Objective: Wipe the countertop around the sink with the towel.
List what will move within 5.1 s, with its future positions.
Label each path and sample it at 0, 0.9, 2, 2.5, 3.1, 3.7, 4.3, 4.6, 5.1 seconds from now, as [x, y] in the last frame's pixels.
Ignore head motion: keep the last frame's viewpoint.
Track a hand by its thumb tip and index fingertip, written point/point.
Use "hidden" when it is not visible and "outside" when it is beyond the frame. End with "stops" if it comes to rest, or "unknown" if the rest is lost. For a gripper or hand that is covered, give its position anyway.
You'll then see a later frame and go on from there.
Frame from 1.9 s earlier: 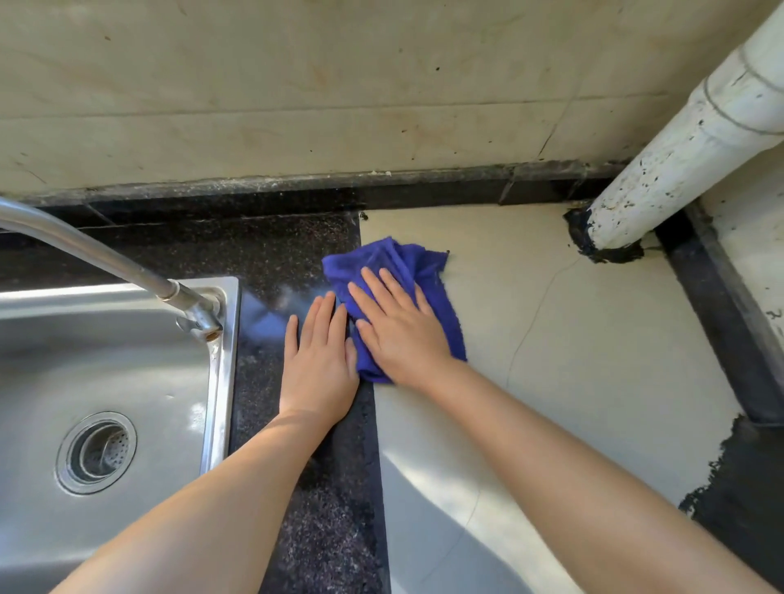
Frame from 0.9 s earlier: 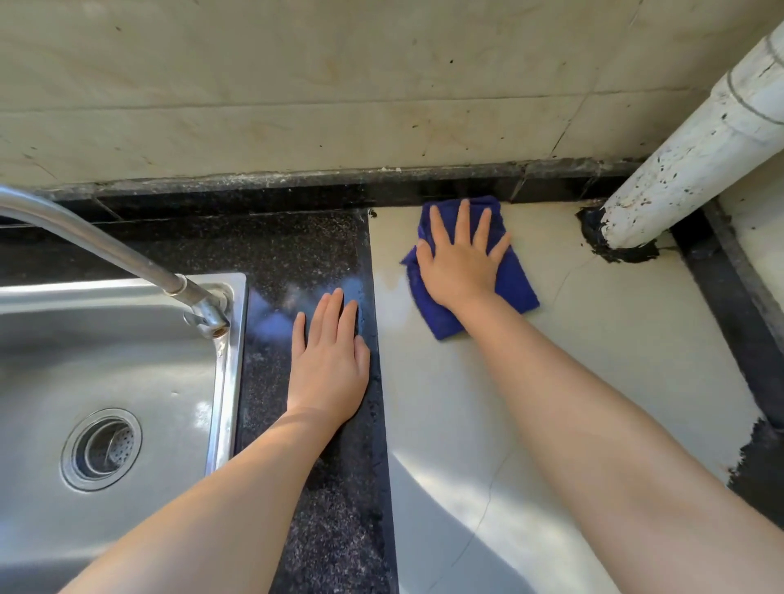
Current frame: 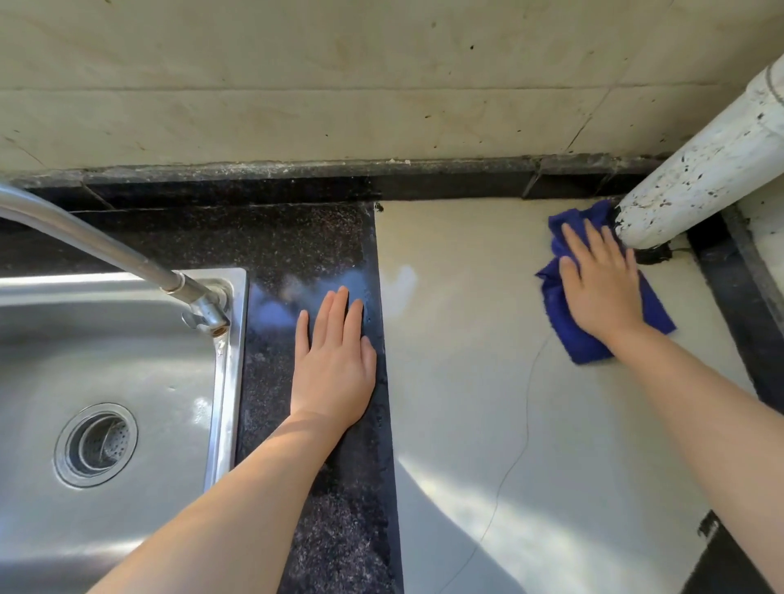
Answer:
blue towel: [600, 284] [451, 322] [480, 567] [531, 481] [699, 391] [688, 356] [699, 433] outside outside
left hand: [360, 337]/[351, 305] [357, 332]/[347, 297] [354, 490]/[358, 429] [363, 479]/[365, 438] [437, 380]/[443, 342] [445, 382]/[432, 346] [444, 384]/[436, 347] [481, 424]/[492, 385] [578, 526]/[587, 493]
right hand: [562, 252]/[566, 221] [412, 321]/[388, 290] [424, 566]/[406, 499] [484, 454]/[493, 404] [671, 351]/[679, 318] [651, 321]/[657, 285] [654, 391]/[663, 353] [543, 589]/[528, 526] outside

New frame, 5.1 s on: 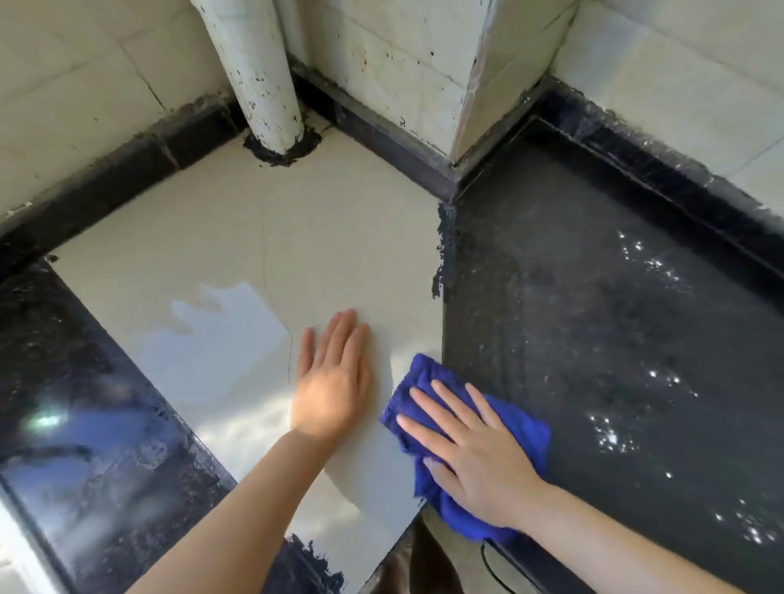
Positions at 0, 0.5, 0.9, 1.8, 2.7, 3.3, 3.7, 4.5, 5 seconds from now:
blue towel: [466, 446] [482, 392] [560, 206] [558, 196] [685, 297] [703, 295] [624, 455] [701, 504] [553, 524]
left hand: [358, 358]/[359, 333] [360, 359]/[359, 331] [473, 251]/[461, 232] [467, 263]/[456, 257] [501, 365]/[494, 344] [499, 364]/[492, 342] [504, 363]/[492, 342] [427, 476]/[429, 437] [395, 500]/[416, 459]
right hand: [424, 461]/[401, 417] [438, 397]/[428, 354] [528, 193]/[521, 169] [531, 178]/[524, 152] [659, 278]/[647, 255] [673, 274]/[665, 251] [582, 461]/[556, 416] [653, 480]/[638, 431] [511, 512]/[501, 459]

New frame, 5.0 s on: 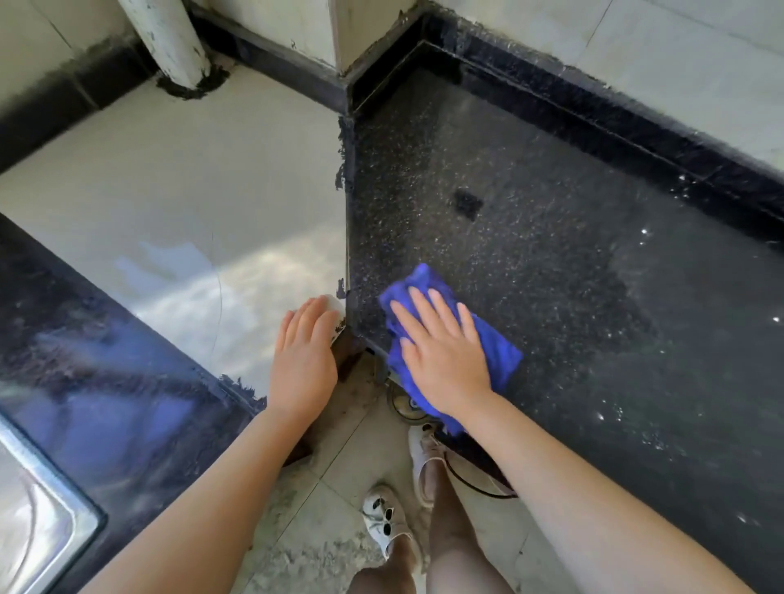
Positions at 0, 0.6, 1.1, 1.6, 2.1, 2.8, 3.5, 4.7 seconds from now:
blue towel: [447, 348] [539, 420] [624, 280] [643, 392] [642, 429] [752, 300] [730, 246] [609, 179]
left hand: [312, 344]/[331, 316] [400, 365]/[416, 341] [491, 358]/[494, 339] [498, 353]/[499, 336] [530, 330]/[523, 303] [581, 237]/[563, 216] [586, 238]/[557, 223] [588, 240]/[559, 225]
right hand: [409, 340]/[404, 309] [498, 406]/[489, 372] [592, 269]/[580, 243] [612, 403]/[578, 370] [617, 454]/[580, 419] [712, 282]/[702, 257] [702, 222]/[703, 203] [589, 166]/[575, 146]

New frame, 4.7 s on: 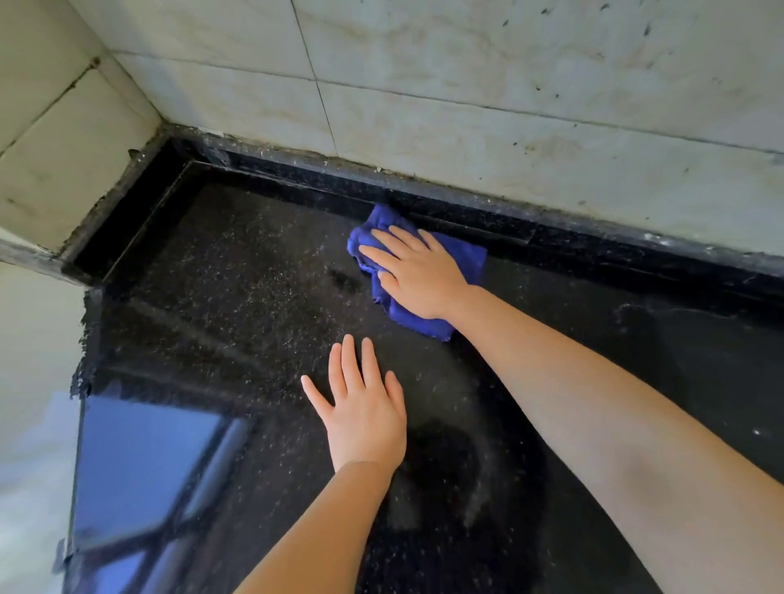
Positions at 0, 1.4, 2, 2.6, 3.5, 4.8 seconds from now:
blue towel: [416, 271] outside outside outside outside outside
left hand: [387, 374]/[365, 349] outside outside outside outside [679, 591]/[659, 537]
right hand: [384, 267]/[367, 242] outside outside outside outside [772, 434]/[746, 383]

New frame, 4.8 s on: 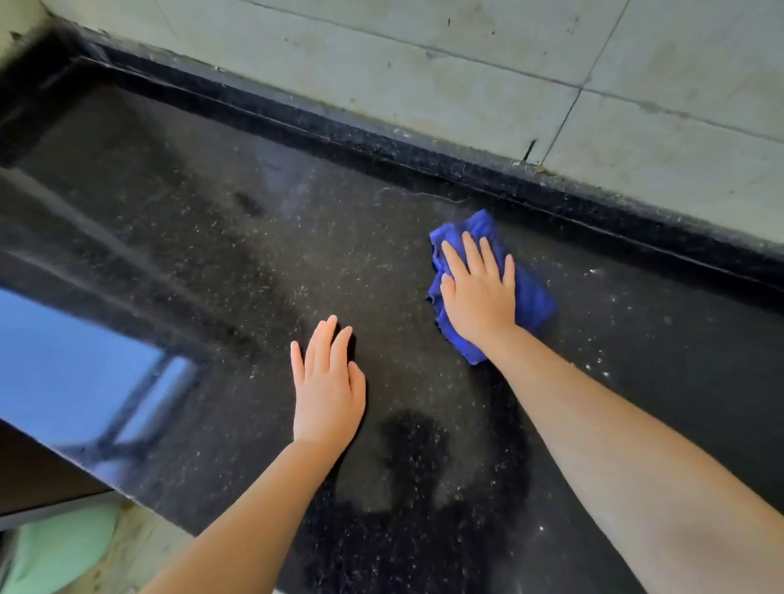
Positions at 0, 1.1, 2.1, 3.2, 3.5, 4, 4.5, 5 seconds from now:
blue towel: [485, 287] [499, 251] [518, 322] [610, 350] [571, 476] [703, 385] outside outside
left hand: [349, 365]/[348, 334] [387, 277]/[381, 261] [389, 276]/[384, 246] [437, 433]/[438, 403] [441, 437]/[439, 402] [429, 450]/[437, 417] outside/[367, 554] outside/[370, 544]
right hand: [448, 275]/[448, 245] [467, 236]/[464, 218] [480, 302]/[485, 276] [576, 340]/[565, 309] [524, 483]/[513, 433] [660, 371]/[657, 335] outside outside/[501, 565]

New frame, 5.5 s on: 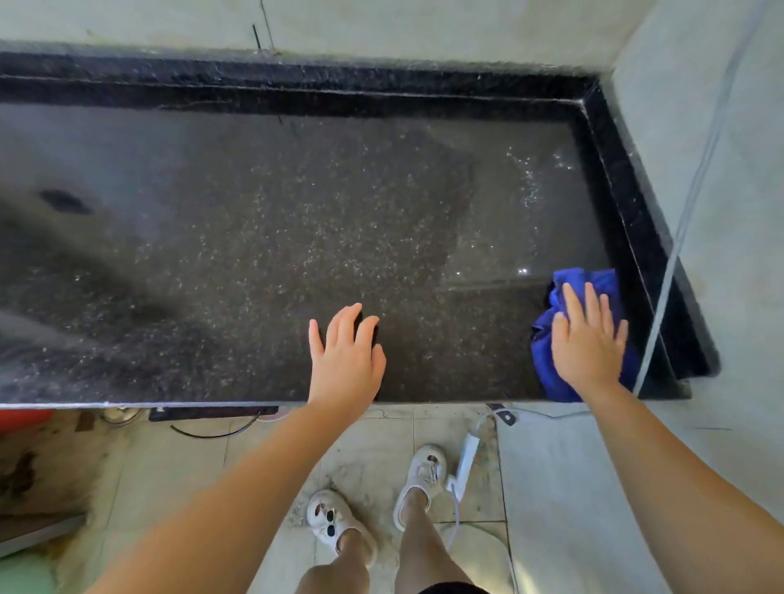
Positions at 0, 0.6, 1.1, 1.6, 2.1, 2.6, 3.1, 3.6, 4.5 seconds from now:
blue towel: [584, 334] [619, 339] [428, 297] [602, 278] [572, 193] [587, 198] [532, 184] [562, 135] [405, 134]
left hand: [370, 346]/[369, 324] [413, 305]/[406, 284] [401, 293]/[382, 265] [387, 190]/[386, 177] [381, 201]/[380, 184] [377, 203]/[377, 188] [378, 206]/[377, 190] [385, 194]/[377, 189] [381, 202]/[377, 190]
right hand: [561, 318]/[568, 291] [590, 324]/[585, 298] [398, 309]/[379, 276] [575, 258]/[587, 233] [548, 178]/[557, 159] [560, 185]/[563, 170] [509, 171]/[502, 164] [544, 118]/[556, 103] [378, 124]/[374, 103]

